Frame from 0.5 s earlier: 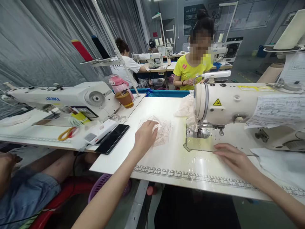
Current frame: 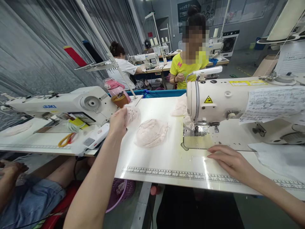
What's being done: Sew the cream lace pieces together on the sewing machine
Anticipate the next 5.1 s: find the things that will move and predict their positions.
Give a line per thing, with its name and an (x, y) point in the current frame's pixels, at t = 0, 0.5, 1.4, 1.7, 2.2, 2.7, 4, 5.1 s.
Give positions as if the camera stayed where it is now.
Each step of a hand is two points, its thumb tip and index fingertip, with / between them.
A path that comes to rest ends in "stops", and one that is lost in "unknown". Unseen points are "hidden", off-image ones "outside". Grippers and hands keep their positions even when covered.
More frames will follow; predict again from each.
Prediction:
cream lace piece: (132, 116) (198, 153) (185, 147) (184, 146) (184, 147) (190, 135) (193, 138) (192, 138)
left hand: (131, 106)/(135, 111) (201, 167)/(204, 165) (198, 141)/(199, 133) (196, 139)/(198, 132) (196, 139)/(198, 131) (197, 145)/(195, 136) (191, 138)/(197, 134) (188, 140)/(198, 133)
right hand: (218, 158)/(208, 157) (215, 144)/(207, 140) (206, 135)/(200, 136) (207, 136)/(199, 135) (206, 136)/(198, 134) (204, 135)/(199, 135) (203, 137)/(197, 141) (202, 136)/(197, 139)

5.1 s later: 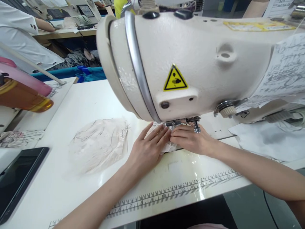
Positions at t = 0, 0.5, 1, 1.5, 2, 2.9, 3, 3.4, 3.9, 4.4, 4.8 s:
cream lace piece: (166, 138) (166, 136) (164, 132) (162, 131) (161, 129) (161, 130) (161, 129) (160, 129) (153, 128) (159, 130) (154, 131)
left hand: (160, 144)/(172, 132) (167, 143)/(173, 131) (166, 143)/(175, 135) (162, 142)/(170, 134) (166, 142)/(169, 131) (168, 142)/(169, 130) (168, 141)/(169, 130) (168, 139)/(168, 129) (163, 139)/(168, 137) (159, 138)/(165, 138) (164, 144)/(159, 150)
right hand: (178, 134)/(173, 140) (181, 131)/(177, 138) (180, 132)/(176, 136) (175, 137)/(169, 141) (177, 135)/(171, 140) (180, 131)/(174, 134) (180, 131)/(175, 132) (179, 129)/(175, 130) (181, 132)/(171, 134) (175, 137)/(171, 140) (169, 148)/(170, 150)

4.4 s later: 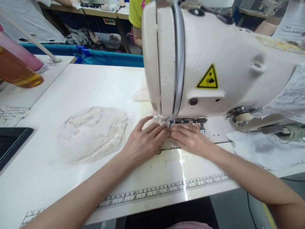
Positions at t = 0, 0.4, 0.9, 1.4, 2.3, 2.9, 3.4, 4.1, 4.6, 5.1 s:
cream lace piece: (161, 125) (157, 126) (157, 124) (159, 129) (163, 134) (162, 130) (159, 130) (151, 123) (149, 120) (150, 118)
left hand: (161, 134)/(166, 134) (166, 140)/(160, 145) (167, 144)/(169, 138) (161, 140)/(170, 128) (165, 141)/(170, 126) (168, 141)/(171, 125) (170, 142)/(174, 128) (167, 135)/(168, 133) (164, 135)/(169, 128) (166, 136)/(173, 127)
right hand: (176, 135)/(171, 137) (170, 145)/(170, 147) (171, 144)/(169, 148) (168, 146)/(168, 149) (174, 141)/(172, 146) (184, 132)/(179, 139) (183, 130)/(182, 135) (178, 134)/(172, 139) (179, 130)/(173, 134) (178, 128)/(170, 127)

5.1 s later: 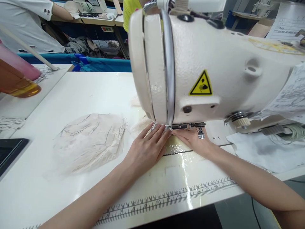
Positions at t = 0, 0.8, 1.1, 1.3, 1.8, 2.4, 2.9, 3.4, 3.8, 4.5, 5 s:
cream lace piece: (91, 142) (91, 142) (91, 142) (91, 142) (91, 142) (91, 142) (104, 140) outside (141, 194) (166, 171) (165, 168)
left hand: (165, 142)/(172, 132) (165, 141)/(167, 131) (164, 142)/(169, 131) (164, 142)/(169, 130) (165, 140)/(168, 129) (165, 141)/(168, 129) (112, 140)/(102, 137) unknown
right hand: (177, 133)/(169, 132) (175, 136)/(172, 131) (174, 139)/(170, 134) (174, 140)/(169, 133) (173, 139)/(169, 131) (176, 138)/(174, 135) (178, 139)/(178, 138) (179, 139)/(177, 139) (180, 134)/(175, 134) (178, 139)/(179, 138) (179, 142)/(177, 140)

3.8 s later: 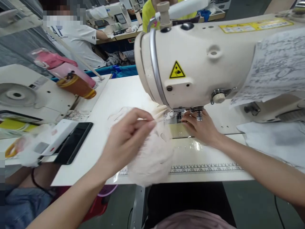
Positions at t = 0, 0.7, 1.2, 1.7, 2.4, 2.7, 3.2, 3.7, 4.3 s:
cream lace piece: (150, 153) (173, 148) (172, 146) (172, 147) (175, 148) (173, 144) (172, 141) (172, 142) (171, 139)
left hand: (156, 122)/(153, 124) (176, 124)/(174, 128) (176, 126)/(174, 126) (177, 135)/(167, 135) (181, 136)/(184, 128) (179, 133)/(182, 123) (179, 130)/(180, 119) stops
right hand: (185, 120)/(182, 121) (182, 123)/(184, 123) (183, 126)/(182, 125) (183, 129)/(181, 128) (190, 119)/(184, 119) (191, 121)/(181, 120) (188, 120)/(182, 119) (191, 120)/(183, 121) (192, 119)/(183, 121)

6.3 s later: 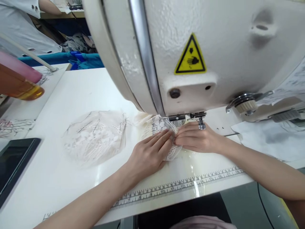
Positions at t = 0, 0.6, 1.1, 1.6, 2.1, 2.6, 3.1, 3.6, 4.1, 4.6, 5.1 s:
cream lace piece: (164, 138) (165, 136) (162, 135) (160, 133) (161, 133) (160, 132) (160, 130) (159, 130) (157, 130) (157, 130) (158, 128)
left hand: (168, 150)/(174, 141) (172, 147)/(177, 139) (168, 146)/(171, 142) (161, 140)/(167, 134) (164, 140)/(170, 127) (169, 141)/(173, 128) (167, 139)/(174, 128) (162, 138)/(168, 127) (160, 139)/(167, 126) (165, 138)/(168, 125) (169, 137)/(169, 125)
right hand: (179, 143)/(177, 144) (181, 137)/(176, 137) (177, 140)/(174, 144) (174, 136)/(172, 141) (178, 132)/(173, 136) (182, 127)/(178, 130) (183, 125)/(176, 127) (178, 131)/(171, 134) (177, 133)/(170, 137) (179, 131)/(172, 136) (185, 125)/(176, 128)

